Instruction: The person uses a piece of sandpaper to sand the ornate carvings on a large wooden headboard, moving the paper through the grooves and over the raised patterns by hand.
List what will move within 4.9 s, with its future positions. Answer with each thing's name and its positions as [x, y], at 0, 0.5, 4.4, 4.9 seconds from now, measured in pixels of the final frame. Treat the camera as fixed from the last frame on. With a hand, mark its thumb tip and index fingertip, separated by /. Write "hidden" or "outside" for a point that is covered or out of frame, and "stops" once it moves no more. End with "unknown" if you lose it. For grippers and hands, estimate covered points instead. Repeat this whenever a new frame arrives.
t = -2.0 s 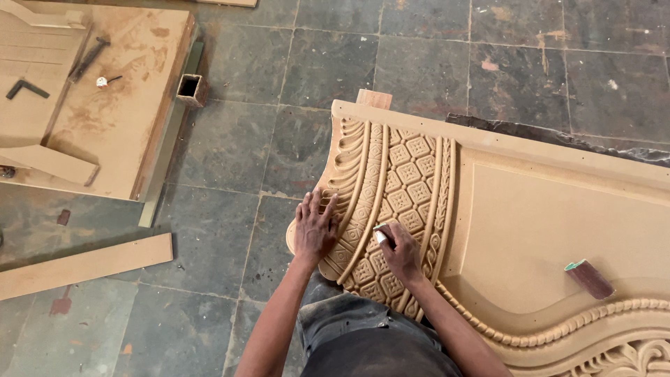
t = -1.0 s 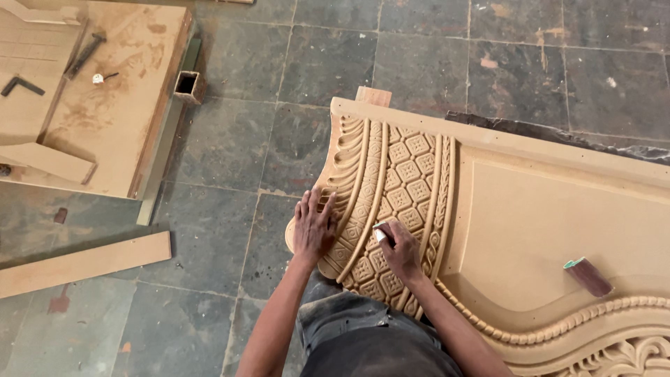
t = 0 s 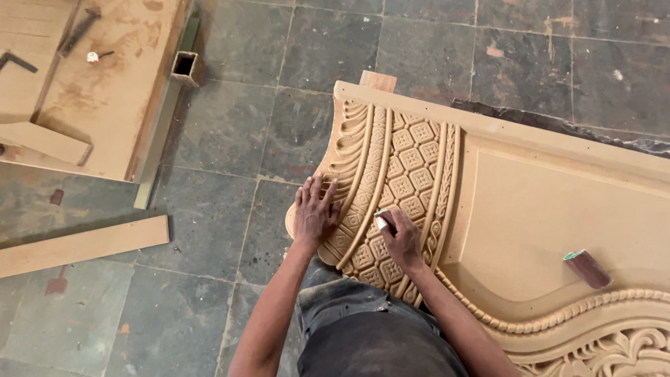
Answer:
small folded sandpaper piece: [383, 221] [383, 222] [377, 206] [374, 209]
right hand: [381, 220]/[384, 214] [381, 222]/[385, 215] [374, 206]/[375, 199] [372, 209]/[376, 201]

